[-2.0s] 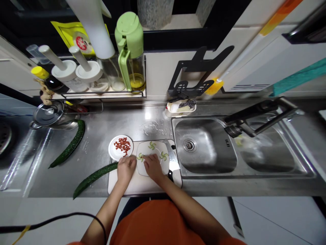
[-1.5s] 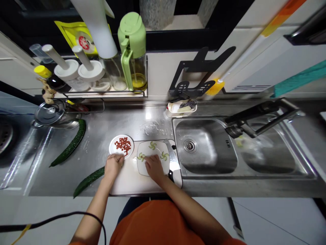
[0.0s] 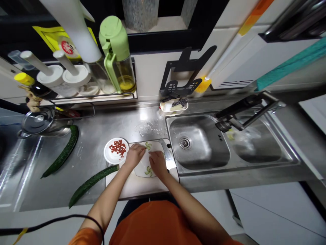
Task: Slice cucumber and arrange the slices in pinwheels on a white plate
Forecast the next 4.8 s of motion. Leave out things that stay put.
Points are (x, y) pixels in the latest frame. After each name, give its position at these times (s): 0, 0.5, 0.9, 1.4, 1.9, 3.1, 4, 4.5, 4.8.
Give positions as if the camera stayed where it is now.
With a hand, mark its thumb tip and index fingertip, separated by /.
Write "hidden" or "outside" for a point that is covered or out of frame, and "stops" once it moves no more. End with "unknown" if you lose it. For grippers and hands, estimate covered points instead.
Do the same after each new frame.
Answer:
left hand: (144, 150)/(146, 149) (148, 147)/(149, 146) (148, 147)/(149, 146) (146, 147)/(148, 146) (127, 152)/(128, 151) (121, 157)/(122, 159) (120, 152)/(120, 153) (153, 158)/(154, 158) (160, 156)/(160, 157)
right hand: (151, 158)/(148, 153) (152, 153)/(149, 146) (151, 153)/(149, 146) (151, 153)/(149, 146) (152, 155)/(149, 149) (148, 162)/(145, 157) (153, 167)/(150, 162) (164, 166)/(161, 160) (166, 164)/(162, 159)

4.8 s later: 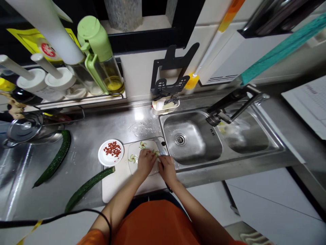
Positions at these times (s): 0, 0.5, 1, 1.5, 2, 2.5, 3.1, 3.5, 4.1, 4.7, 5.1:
left hand: (155, 155)/(155, 156) (154, 155)/(155, 155) (154, 156)/(155, 155) (151, 156)/(152, 155) (121, 160)/(121, 158) (113, 160)/(115, 158) (115, 157)/(117, 157) (114, 157)/(116, 159) (136, 168)/(138, 168) (144, 172)/(145, 172) (144, 172)/(145, 171)
right hand: (161, 162)/(157, 157) (160, 161)/(156, 154) (159, 159)/(155, 154) (160, 160)/(156, 153) (156, 162)/(152, 156) (149, 166)/(146, 162) (148, 168)/(144, 165) (148, 167)/(145, 165) (152, 168)/(149, 165) (151, 175)/(145, 171) (150, 174)/(145, 171)

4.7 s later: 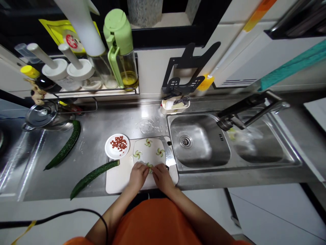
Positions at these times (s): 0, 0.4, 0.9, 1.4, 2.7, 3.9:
white plate with cucumber pinwheels: (149, 155) (149, 155) (149, 155) (149, 155) (149, 155) (142, 153)
left hand: (148, 168)/(149, 169) (148, 168)/(149, 168) (147, 170)/(150, 168) (138, 166)/(140, 163) (139, 166)/(137, 165) (128, 166)/(128, 163)
right hand: (155, 172)/(150, 168) (154, 172)/(149, 168) (154, 171)/(149, 168) (161, 167)/(157, 161) (167, 159)/(164, 155) (155, 159)/(159, 150)

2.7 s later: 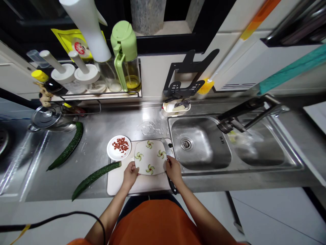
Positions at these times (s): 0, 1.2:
white plate with cucumber pinwheels: (150, 157) (144, 155)
left hand: (140, 167)/(138, 166) (130, 168)/(130, 164)
right hand: (168, 161)/(165, 157) (157, 160)/(161, 152)

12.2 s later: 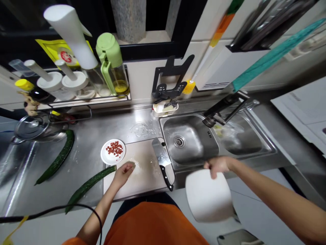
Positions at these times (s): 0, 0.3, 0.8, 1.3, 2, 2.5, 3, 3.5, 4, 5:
empty white plate: (209, 195) (154, 158) (140, 159) (141, 142) (140, 130) stops
cucumber with a cut end: (90, 184) (90, 184) (90, 184) (90, 184) (90, 184) (90, 184) (89, 180) (93, 184) (122, 174) (127, 170)
black-handled kitchen knife: (163, 161) (163, 161) (163, 161) (163, 161) (163, 161) (163, 161) (153, 152) (154, 156) (150, 154) (151, 146)
left hand: (135, 168)/(134, 167) (130, 165)/(135, 169) (130, 168)/(130, 164) (129, 150)/(129, 149) (130, 137)/(127, 136) (130, 136)/(127, 136) (107, 174)/(102, 170) (110, 177)/(111, 170) (136, 166)/(136, 157) (138, 162)/(140, 157)
right hand: (205, 164)/(209, 163) (165, 152)/(162, 149) (150, 162)/(149, 158) (152, 144)/(153, 145) (150, 133)/(153, 133) (150, 132)/(154, 132) (162, 168)/(163, 163) (163, 171)/(162, 165) (160, 175)/(159, 170) (156, 169)/(153, 167)

